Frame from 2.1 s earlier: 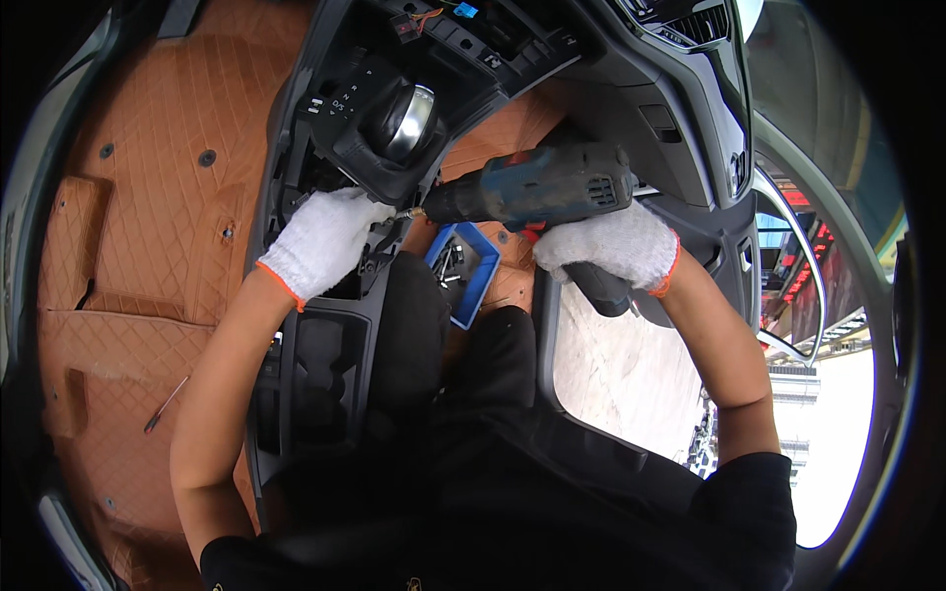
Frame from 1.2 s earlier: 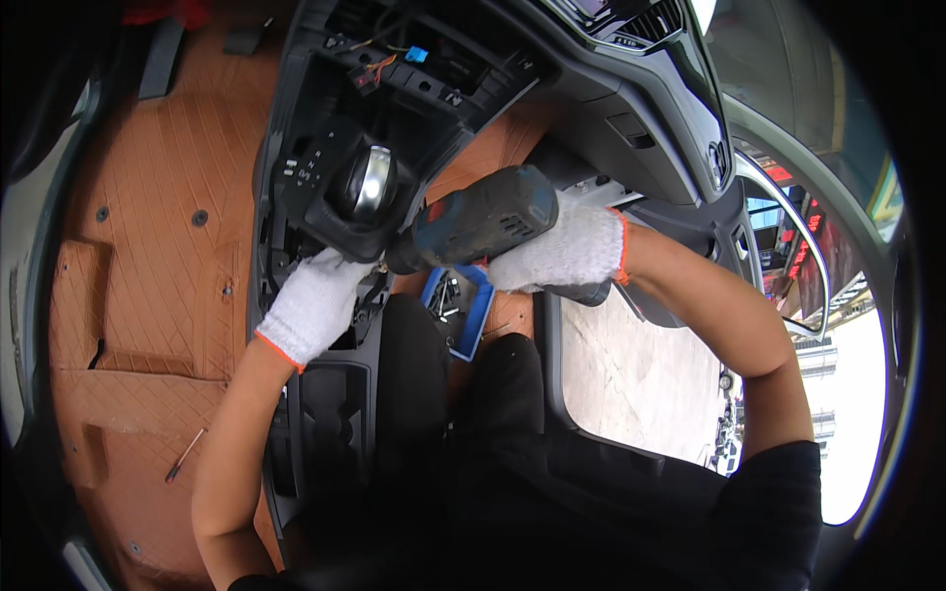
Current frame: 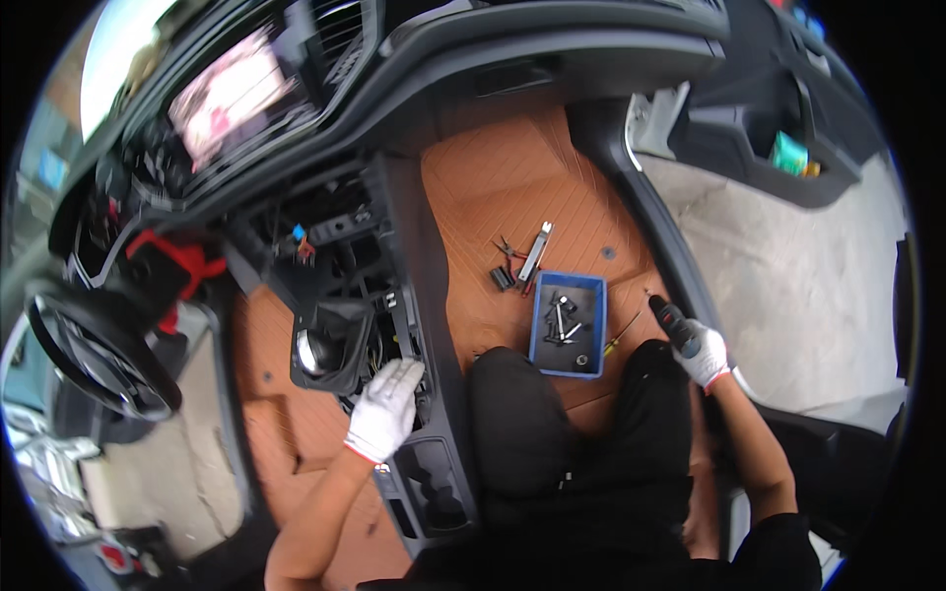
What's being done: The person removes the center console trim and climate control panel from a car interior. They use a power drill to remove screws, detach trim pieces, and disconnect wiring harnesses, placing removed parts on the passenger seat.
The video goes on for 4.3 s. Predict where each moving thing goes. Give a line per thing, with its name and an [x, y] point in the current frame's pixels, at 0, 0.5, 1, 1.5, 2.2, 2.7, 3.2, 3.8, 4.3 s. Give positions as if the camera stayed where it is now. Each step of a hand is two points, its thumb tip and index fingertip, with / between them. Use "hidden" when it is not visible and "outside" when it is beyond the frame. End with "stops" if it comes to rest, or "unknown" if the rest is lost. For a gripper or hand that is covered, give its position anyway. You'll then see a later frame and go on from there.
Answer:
blue cordless power drill: [674, 325] [671, 343] [637, 323] [639, 333] [639, 338] [638, 336] [637, 323] stops
left hand: [407, 395]/[415, 366] [390, 409]/[386, 369] [378, 469]/[372, 460] [399, 500]/[376, 472] [419, 488]/[378, 473] [433, 480]/[395, 463] [439, 482]/[399, 462] [450, 482]/[411, 463] [436, 482]/[398, 464]
right hand: [674, 345]/[681, 329] [673, 355]/[681, 350] [651, 327]/[652, 317] [653, 352]/[657, 327] [651, 353]/[656, 329] [652, 353]/[656, 326] [579, 348]/[572, 347] [564, 316]/[563, 310] [568, 366]/[562, 356]

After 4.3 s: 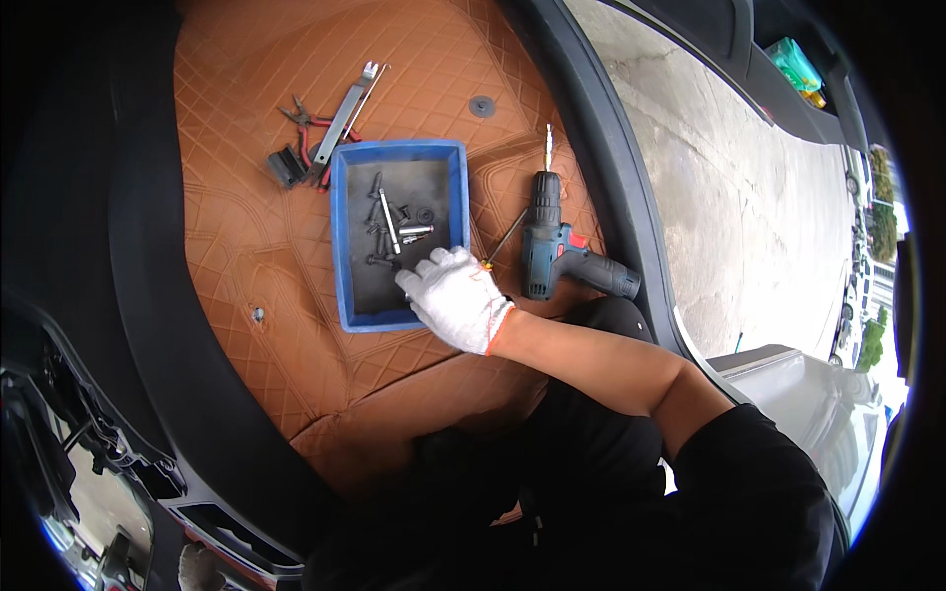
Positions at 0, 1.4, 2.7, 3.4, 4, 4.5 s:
blue cordless power drill: [548, 248] [548, 248] [549, 247] [498, 256] [507, 253] [573, 235]
right hand: [424, 300]/[414, 283] [447, 324]/[425, 314] [595, 301]/[601, 285] [541, 288]/[545, 241] [539, 271]/[547, 238] [585, 287]/[599, 225]

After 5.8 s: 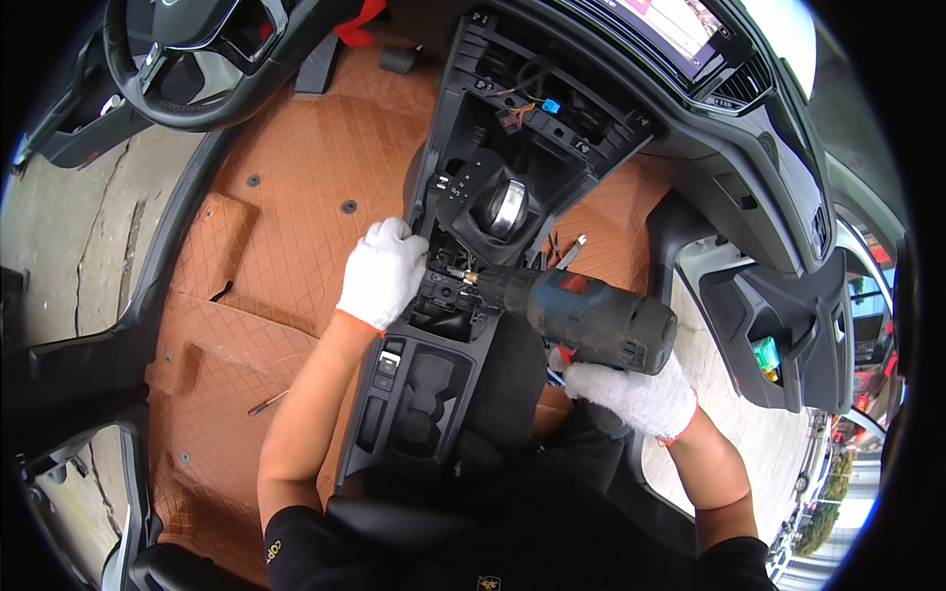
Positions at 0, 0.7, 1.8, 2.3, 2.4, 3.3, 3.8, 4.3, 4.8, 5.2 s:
blue cordless power drill: [588, 316] [578, 309] [496, 258] [479, 252] [480, 243] [463, 219] [452, 210] [666, 367] [608, 345] [599, 349]
left hand: [419, 257]/[420, 250] [426, 262]/[424, 252] [421, 269]/[430, 253] [421, 270]/[427, 255] [423, 270]/[426, 254] [422, 261]/[411, 253] [415, 282]/[407, 218] [398, 291]/[402, 234] [394, 189]/[404, 184] [377, 228]/[368, 207]
right hand: [570, 382]/[567, 345] [556, 373]/[549, 340] [495, 314]/[488, 276] [481, 307]/[483, 279] [476, 299]/[483, 289] [455, 271]/[473, 260] [463, 256]/[491, 250] [657, 401]/[656, 377] [599, 364]/[608, 355] [588, 375]/[603, 359]

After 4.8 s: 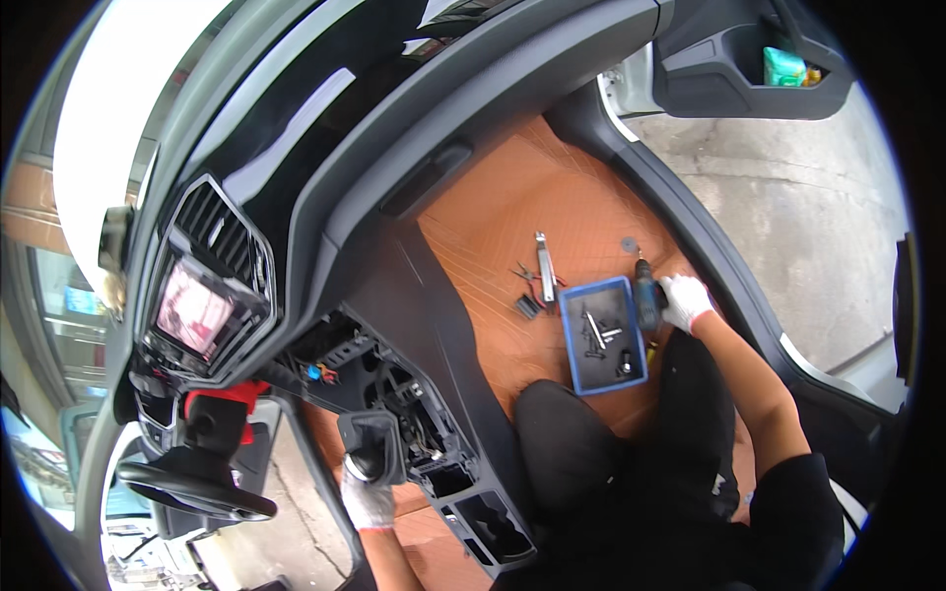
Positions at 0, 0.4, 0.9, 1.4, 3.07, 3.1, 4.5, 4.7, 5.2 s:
blue cordless power drill: [647, 298] [648, 307] [659, 299] [666, 308] stops
gear shifter boot with trim surround: [371, 448] [370, 467] [379, 463] [379, 463] [380, 474] stops
left hand: [350, 458]/[358, 440] [353, 497]/[353, 476] [391, 497]/[383, 486] [397, 488]/[378, 479] outside outside outside outside outside
right hand: [667, 308]/[667, 289] [669, 325]/[669, 294] [673, 308]/[670, 290] [403, 399]/[409, 398] outside outside outside outside [550, 530]/[493, 507]

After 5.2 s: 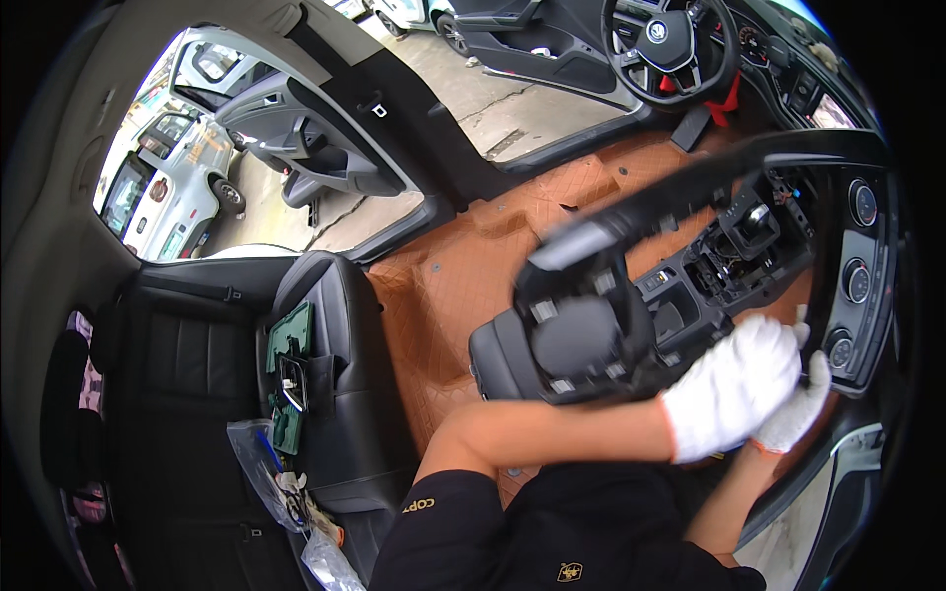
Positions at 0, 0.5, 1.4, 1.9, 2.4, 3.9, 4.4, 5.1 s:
console trim with climate control panel: [769, 273] [812, 351] [803, 400] [793, 392] [792, 389] [795, 409] [793, 426] [740, 399]
small black trim frame: [300, 384] [298, 367] [253, 400] [323, 457] hidden hidden hidden hidden
left hand: [766, 399]/[776, 370] [310, 351]/[291, 353] [231, 434]/[237, 425] [281, 472]/[289, 470] [307, 428]/[308, 429] [385, 233]/[380, 222] [623, 254]/[624, 237] [639, 272]/[639, 257]
right hand: [818, 357]/[798, 317] [853, 398]/[845, 388] [844, 433]/[834, 432] [841, 423]/[832, 416] [824, 433]/[824, 420] [813, 459]/[820, 454] [810, 474]/[815, 467] [771, 433]/[770, 430]

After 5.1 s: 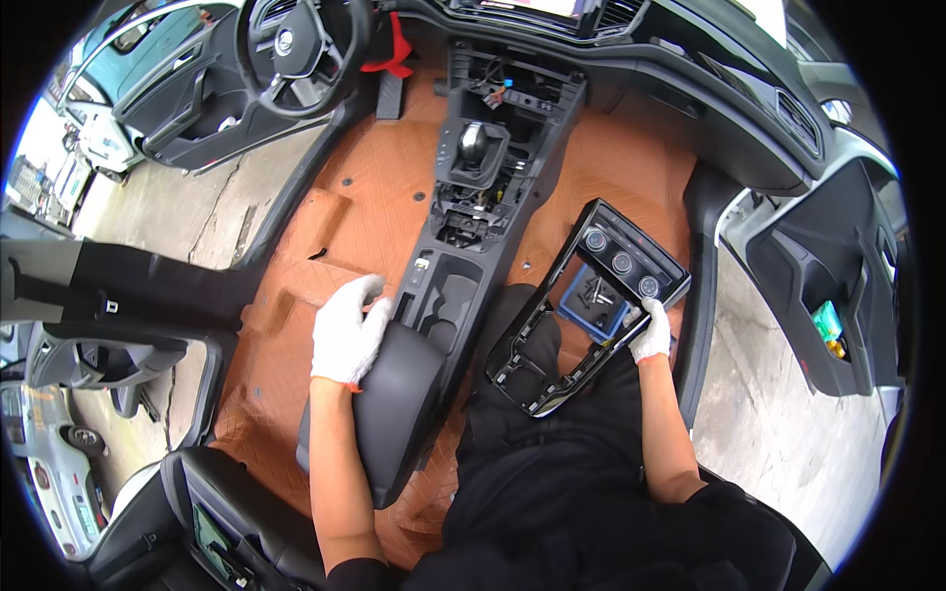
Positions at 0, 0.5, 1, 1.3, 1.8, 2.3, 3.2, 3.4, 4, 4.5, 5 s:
console trim with climate control panel: [594, 298] [611, 295] [615, 293] [611, 294] [610, 303] [605, 309] [619, 310] [615, 308] [610, 308] [610, 312] [584, 326]
black console storage tray with power socket: [234, 561] [234, 561] [234, 561] [234, 561] [234, 561] [234, 561] [234, 561] [234, 561] [204, 564] [132, 425] [307, 214]
left hand: [390, 298]/[382, 281] [410, 275]/[406, 274] [403, 265]/[402, 261] [352, 282]/[352, 268] [310, 569]/[291, 582] outside outside [269, 588]/outside [223, 580]/[221, 585] [143, 510]/[137, 481] [226, 303]/[244, 268]
right hand: [650, 298]/[647, 296] [652, 295]/[648, 305] [647, 300]/[628, 310] [645, 304]/[629, 310] [642, 315]/[627, 317] [639, 317]/[621, 321] [643, 319]/[632, 319] [646, 319]/[636, 319] [645, 321]/[635, 319] [641, 328]/[632, 326] [632, 335]/[623, 332]

